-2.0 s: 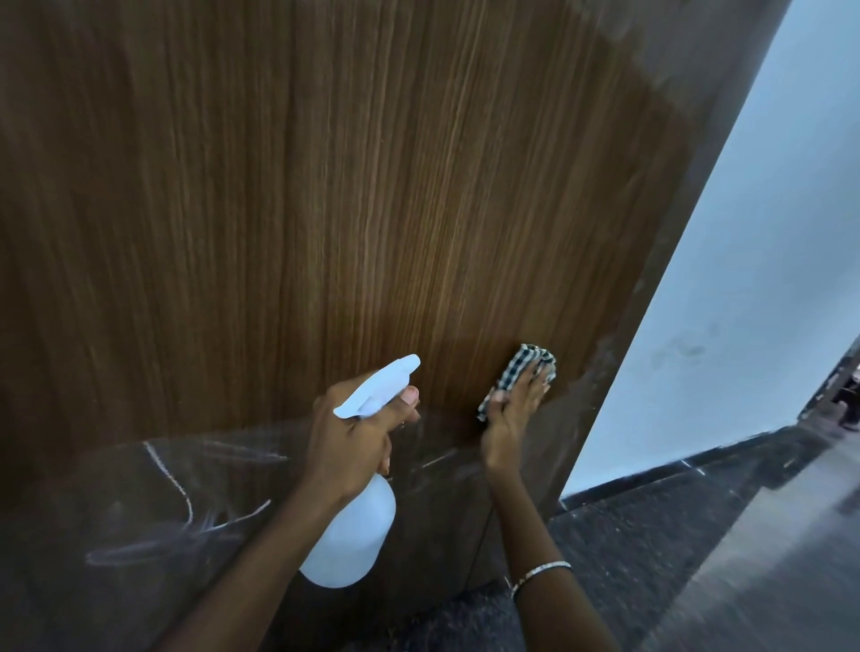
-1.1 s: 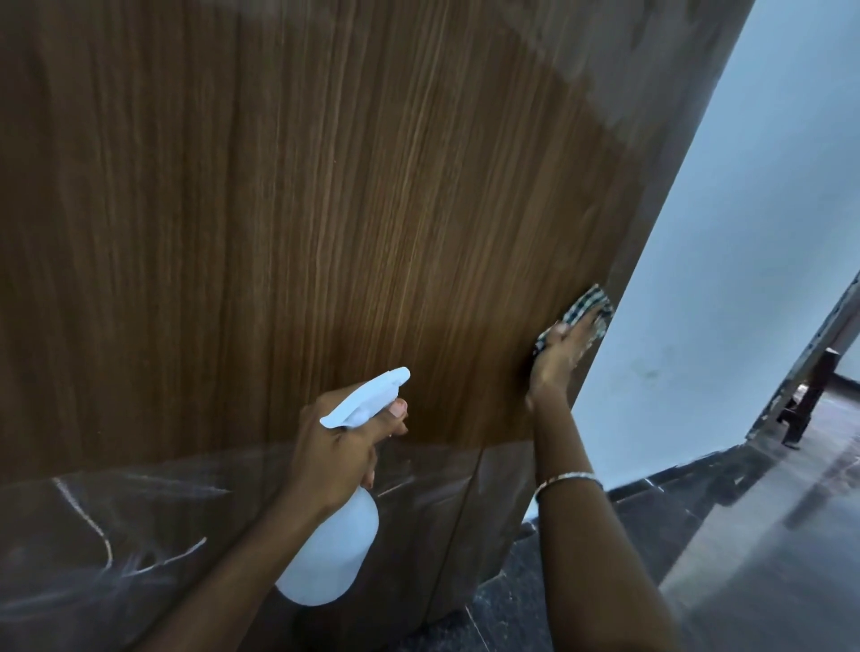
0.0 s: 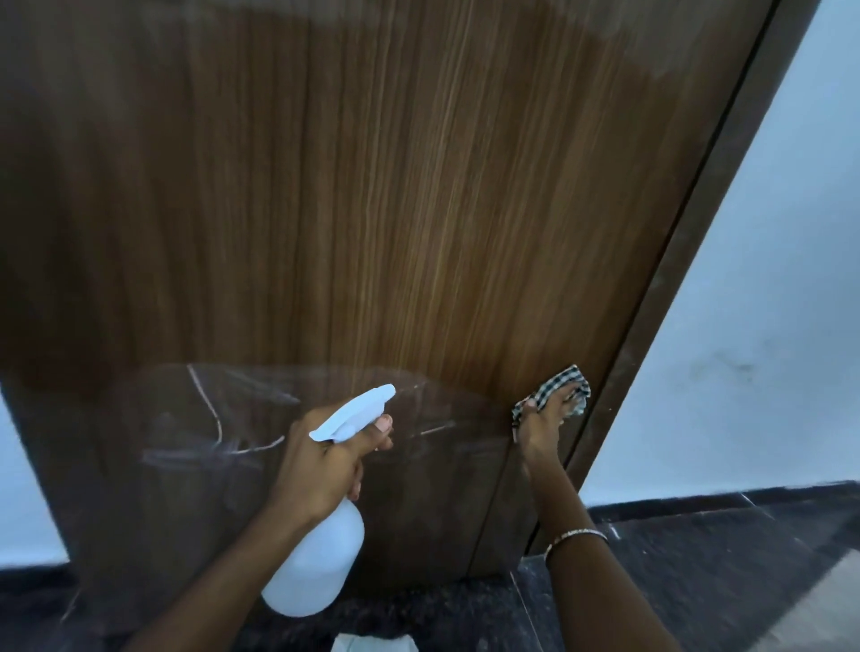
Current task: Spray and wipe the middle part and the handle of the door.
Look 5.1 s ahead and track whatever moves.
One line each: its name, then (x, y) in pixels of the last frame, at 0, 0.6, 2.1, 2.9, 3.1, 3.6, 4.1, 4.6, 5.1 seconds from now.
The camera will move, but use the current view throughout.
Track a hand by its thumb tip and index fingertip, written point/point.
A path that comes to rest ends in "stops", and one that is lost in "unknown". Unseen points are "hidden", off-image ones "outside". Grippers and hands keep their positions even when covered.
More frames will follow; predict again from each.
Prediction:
white spray bottle: (328, 508) (188, 537) outside outside outside outside outside outside outside
black and white checkered cloth: (552, 398) (351, 348) (107, 379) (59, 404) (74, 461) (90, 429) (280, 409) (97, 414) (245, 431)
left hand: (385, 418)/(385, 418) (238, 430)/(233, 427) outside outside outside outside outside (13, 430)/(15, 428) outside
right hand: (527, 400)/(575, 376) (338, 396)/(343, 332) (77, 407)/(64, 362) (67, 436)/outside (90, 486)/(27, 465) (88, 457)/(26, 432) (283, 432)/(241, 402) (74, 452)/(31, 418) (226, 453)/(217, 413)

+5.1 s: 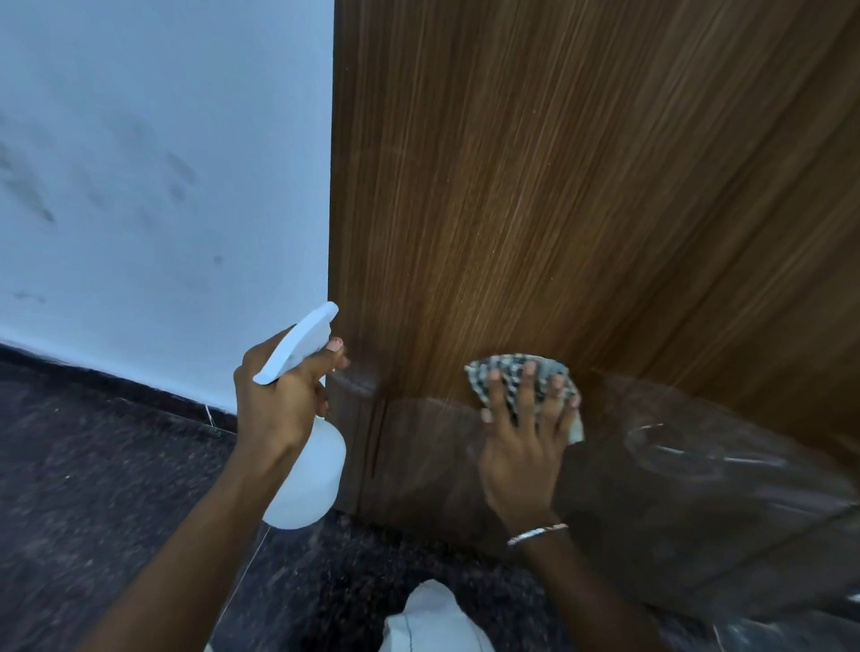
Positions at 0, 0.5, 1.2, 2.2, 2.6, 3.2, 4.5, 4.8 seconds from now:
white spray bottle: (301, 423) (321, 431) (332, 435) (359, 497) (451, 486) (517, 477) (498, 505) (508, 511)
black and white checkered cloth: (524, 391) (470, 376) (390, 362) (467, 360) (661, 425) (707, 329) (746, 492) (593, 449)
left hand: (332, 336)/(329, 333) (357, 342)/(352, 334) (366, 348)/(362, 342) (412, 419)/(407, 398) (494, 421)/(492, 410) (560, 416)/(556, 404) (544, 460)/(543, 449) (556, 467)/(560, 458)
right hand: (492, 406)/(503, 362) (464, 402)/(445, 362) (358, 391)/(339, 356) (453, 387)/(425, 350) (635, 448)/(641, 404) (652, 351)/(703, 303) (706, 494)/(766, 473) (566, 471)/(576, 428)

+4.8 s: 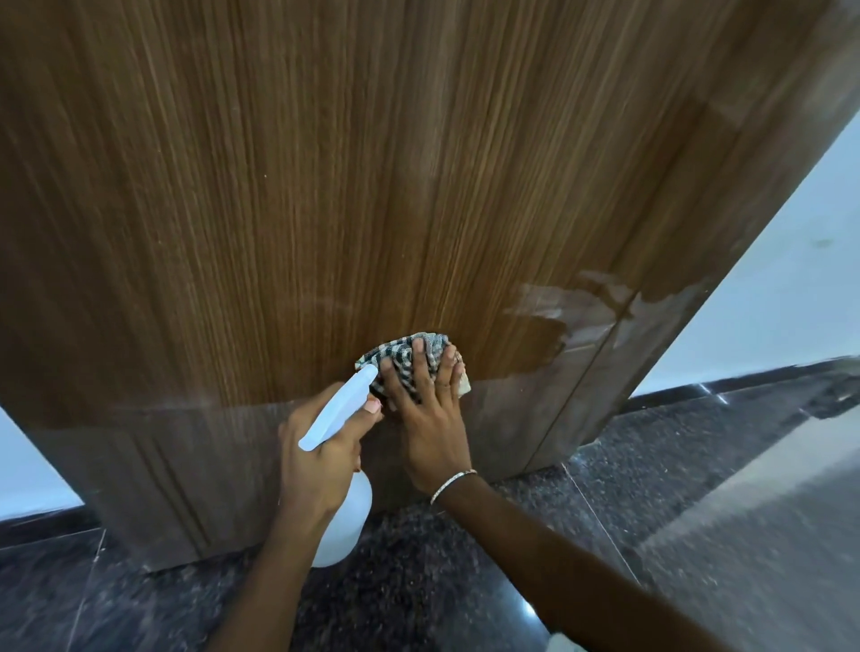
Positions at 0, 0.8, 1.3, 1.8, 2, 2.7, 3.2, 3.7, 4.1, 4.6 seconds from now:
white spray bottle: (336, 472) (385, 445) (394, 437) (394, 466) (423, 458) (442, 419) (463, 407) (508, 397) (520, 387) (534, 391)
black and white checkered cloth: (413, 367) (583, 239) (546, 274) (505, 361) (562, 350) (619, 277) (625, 288) (588, 385) (667, 273) (637, 343)
left hand: (374, 401)/(375, 391) (429, 380)/(429, 372) (435, 373)/(437, 364) (452, 395)/(453, 392) (486, 387)/(486, 398) (498, 348)/(485, 343) (515, 340)/(504, 337) (552, 332)/(558, 332) (565, 324)/(567, 324) (579, 333)/(581, 330)
right hand: (396, 400)/(389, 353) (545, 272)/(574, 218) (521, 300)/(539, 248) (485, 387)/(504, 343) (541, 358)/(581, 332) (587, 291)/(625, 267) (634, 279)/(673, 259) (594, 371)/(620, 371) (648, 273)/(693, 255) (636, 330)/(672, 318)

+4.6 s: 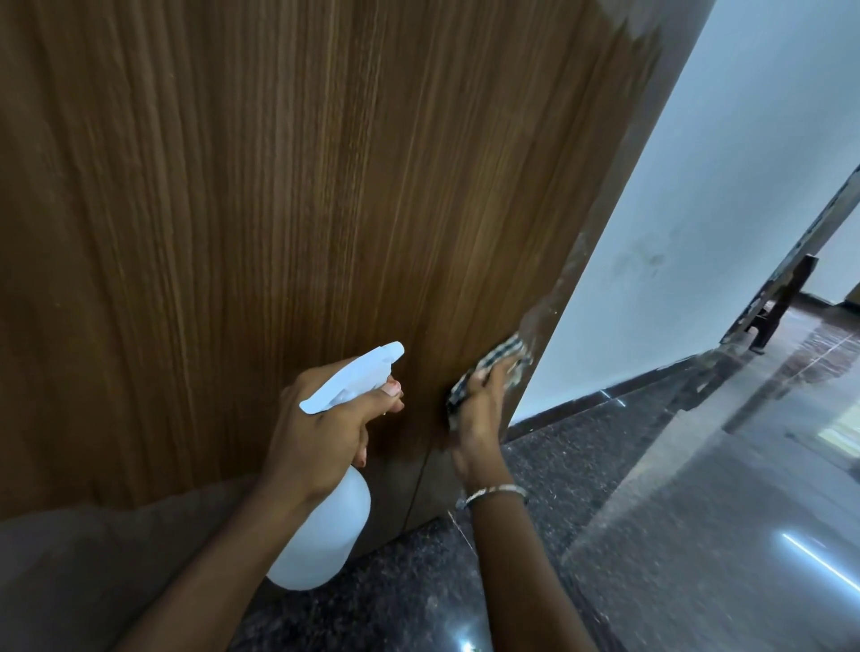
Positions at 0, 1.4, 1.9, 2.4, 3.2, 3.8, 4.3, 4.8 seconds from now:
white spray bottle: (331, 470) (296, 544) (272, 606) (269, 609) (250, 628) outside (193, 651) (192, 646)
black and white checkered cloth: (489, 376) (471, 435) (477, 408) (469, 431) (435, 400) (408, 451) (382, 497) (375, 456)
left hand: (387, 384)/(392, 378) (359, 461)/(364, 449) (338, 519)/(338, 519) (338, 527)/(336, 532) (323, 528)/(322, 540) (278, 548)/(271, 567) (265, 540)/(263, 557) (265, 538)/(261, 547)
right hand: (485, 362)/(521, 345) (472, 420)/(504, 411) (467, 407)/(500, 393) (469, 412)/(483, 402) (425, 406)/(462, 376) (397, 449)/(434, 422) (361, 501)/(403, 476) (331, 482)/(376, 449)

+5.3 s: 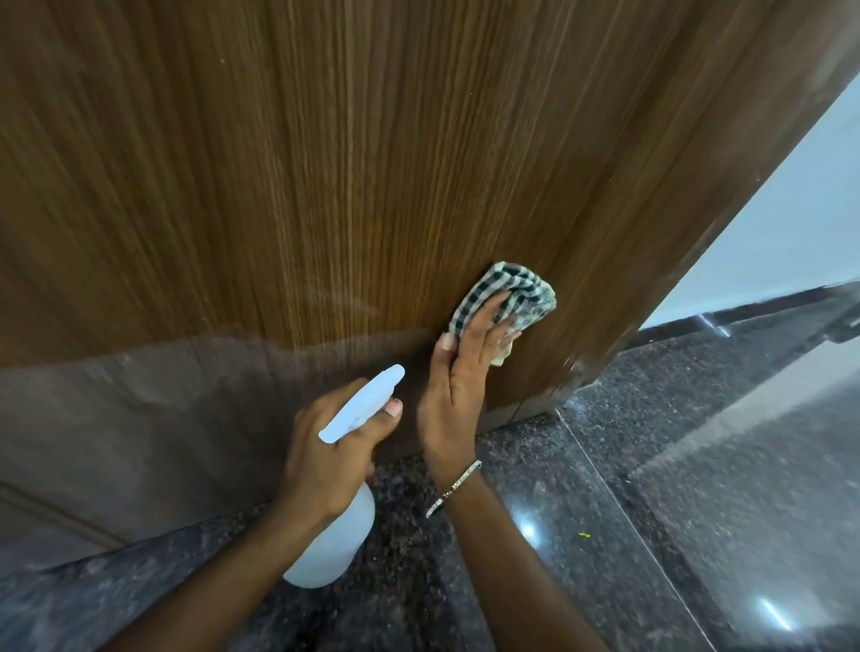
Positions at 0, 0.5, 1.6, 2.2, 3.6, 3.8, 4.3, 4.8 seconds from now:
white spray bottle: (341, 483) (397, 463) (436, 447) (402, 456) (345, 482) (341, 485) (333, 486) (322, 482)
black and white checkered cloth: (504, 307) (549, 389) (516, 420) (468, 435) (437, 440) (468, 395) (452, 428) (456, 364)
left hand: (397, 398)/(392, 416) (448, 400)/(447, 397) (480, 397)/(479, 408) (453, 404)/(446, 420) (397, 419)/(397, 432) (394, 421)/(395, 429) (385, 417)/(387, 427) (368, 412)/(372, 417)
right hand: (448, 330)/(499, 295) (546, 368)/(577, 372) (515, 415)/(539, 406) (461, 427)/(475, 412) (411, 440)/(459, 413) (432, 403)/(496, 375) (429, 418)/(475, 409) (419, 366)/(481, 337)

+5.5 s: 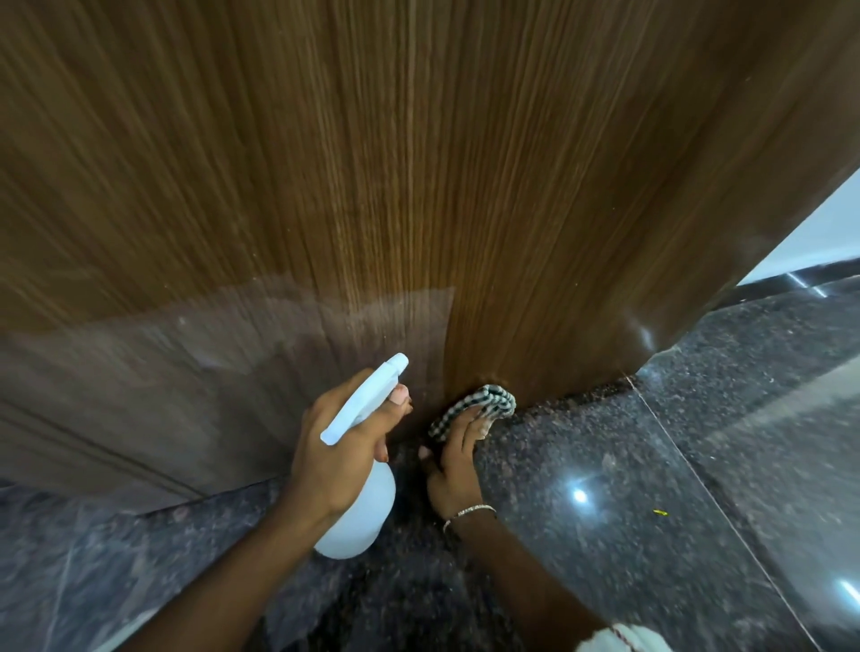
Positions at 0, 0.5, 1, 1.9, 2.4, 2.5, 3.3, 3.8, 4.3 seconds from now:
white spray bottle: (357, 462) (328, 484) (283, 492) (140, 540) (37, 599) (26, 596) outside outside outside
black and white checkered cloth: (474, 411) (423, 430) (473, 253) (355, 288) (380, 273) (241, 289) (92, 318) (272, 324) outside
left hand: (404, 388)/(408, 396) (378, 403)/(383, 392) (334, 409)/(340, 389) (173, 412)/(198, 409) (84, 426)/(101, 456) (68, 429)/(78, 427) outside outside outside
right hand: (422, 446)/(472, 404) (400, 411)/(419, 405) (415, 307)/(451, 239) (356, 327)/(367, 254) (341, 295)/(396, 221) (212, 326)/(201, 237) (129, 354)/outside (303, 340)/(204, 341) outside

